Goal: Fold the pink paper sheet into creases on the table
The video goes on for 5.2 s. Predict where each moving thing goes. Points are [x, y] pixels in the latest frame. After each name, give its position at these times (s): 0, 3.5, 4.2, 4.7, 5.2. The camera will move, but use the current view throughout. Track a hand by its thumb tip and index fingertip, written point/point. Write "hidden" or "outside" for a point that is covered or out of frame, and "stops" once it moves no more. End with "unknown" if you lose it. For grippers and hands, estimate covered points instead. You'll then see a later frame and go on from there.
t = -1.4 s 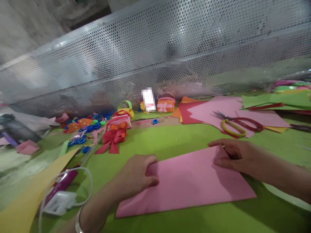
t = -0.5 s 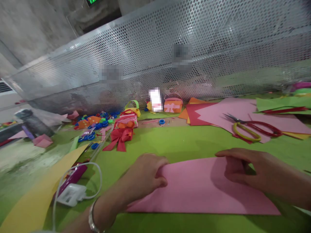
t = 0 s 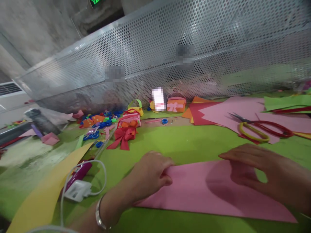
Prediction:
pink paper sheet: [208, 189] [203, 185] [201, 185] [207, 187] [231, 216]
left hand: [172, 178]/[169, 176] [157, 196]/[152, 204] [153, 195]/[151, 183] [161, 202]/[166, 184] [142, 185]/[154, 197]

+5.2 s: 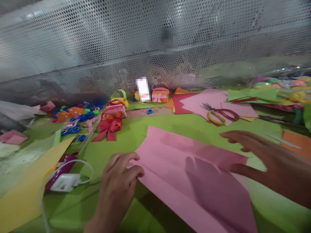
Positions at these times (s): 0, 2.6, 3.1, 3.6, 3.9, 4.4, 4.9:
pink paper sheet: [194, 176] [182, 185] [175, 164] [183, 168] [185, 169] [185, 173] [189, 172]
left hand: [130, 169]/[140, 176] [165, 168]/[163, 151] [157, 150]/[161, 140] [158, 148]/[162, 148] [157, 154]/[161, 153] [156, 148]/[159, 149] [172, 150]/[175, 154]

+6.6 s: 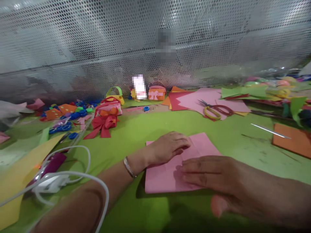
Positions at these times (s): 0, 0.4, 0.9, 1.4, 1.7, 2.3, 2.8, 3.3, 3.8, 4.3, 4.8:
pink paper sheet: [184, 162] [185, 163] [187, 163] [187, 165] [187, 165] [194, 169] [188, 167] [186, 167] [193, 168] [191, 106] [186, 128]
left hand: [185, 151]/[192, 150] [185, 151]/[190, 148] [191, 164]/[193, 149] [191, 168]/[196, 151] [190, 167]/[197, 154] [189, 167]/[198, 156] [189, 166]/[198, 154] [179, 136]/[188, 127] [161, 152]/[161, 145] [156, 112]/[162, 113] [184, 155]/[187, 154]
right hand: [206, 209]/[179, 175] [205, 218]/[181, 182] [223, 213]/[194, 192] outside/[227, 188] outside/[190, 183] [172, 192]/[158, 190] [199, 207]/[177, 184] [248, 152]/[236, 143] [196, 136]/[202, 140] [228, 106]/[223, 109] [201, 111]/[197, 120]

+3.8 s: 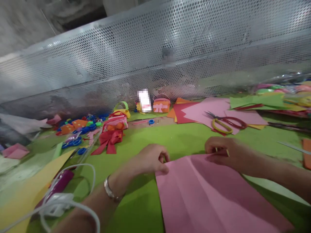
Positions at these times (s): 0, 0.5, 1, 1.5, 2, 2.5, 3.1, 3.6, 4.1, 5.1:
pink paper sheet: [207, 194] [198, 127] [195, 145] [211, 190] [198, 178] [193, 166] [199, 172] [192, 170] stops
left hand: [168, 171]/[168, 163] [161, 134]/[167, 135] [194, 177]/[198, 176] [180, 143]/[168, 128] [171, 147]/[168, 142] [164, 147]/[162, 133] [197, 202]/[192, 161] [194, 202]/[191, 161] [195, 204]/[211, 185] [167, 200]/[171, 196]
right hand: [207, 155]/[215, 159] [241, 126]/[236, 129] [210, 127]/[207, 135] [214, 171]/[199, 162] [212, 158]/[215, 157] [206, 141]/[212, 146] [208, 141]/[210, 145] [224, 185]/[233, 192] [204, 174]/[210, 181] unknown

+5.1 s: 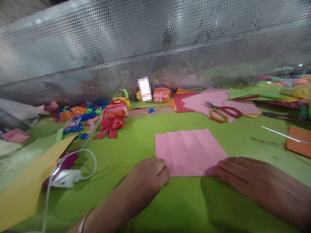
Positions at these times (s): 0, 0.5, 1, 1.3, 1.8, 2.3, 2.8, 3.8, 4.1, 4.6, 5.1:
left hand: [164, 176]/[167, 173] [170, 171]/[169, 173] [175, 168]/[173, 174] [170, 170]/[170, 176] [169, 167]/[167, 175] [170, 168]/[168, 173] [169, 169]/[168, 174] [185, 170]/[177, 175] [175, 174]/[190, 165] [189, 200]/[190, 167] [187, 200]/[192, 169]

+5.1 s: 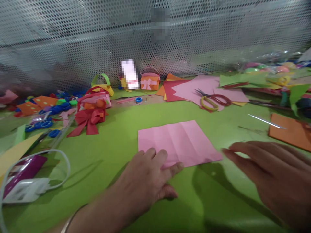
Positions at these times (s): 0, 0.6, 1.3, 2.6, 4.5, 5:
pink paper sheet: [176, 144] [175, 146] [176, 145] [175, 147] [178, 136] [173, 136]
left hand: [177, 197]/[181, 163] [134, 189]/[140, 169] [185, 198]/[173, 164] [156, 179]/[162, 182] [155, 145]/[158, 150] [165, 181]/[167, 153]
right hand: [244, 169]/[220, 161] [223, 182]/[193, 169] [220, 182]/[194, 170] [223, 183]/[194, 168] [214, 160]/[200, 166] [204, 164]/[186, 165]

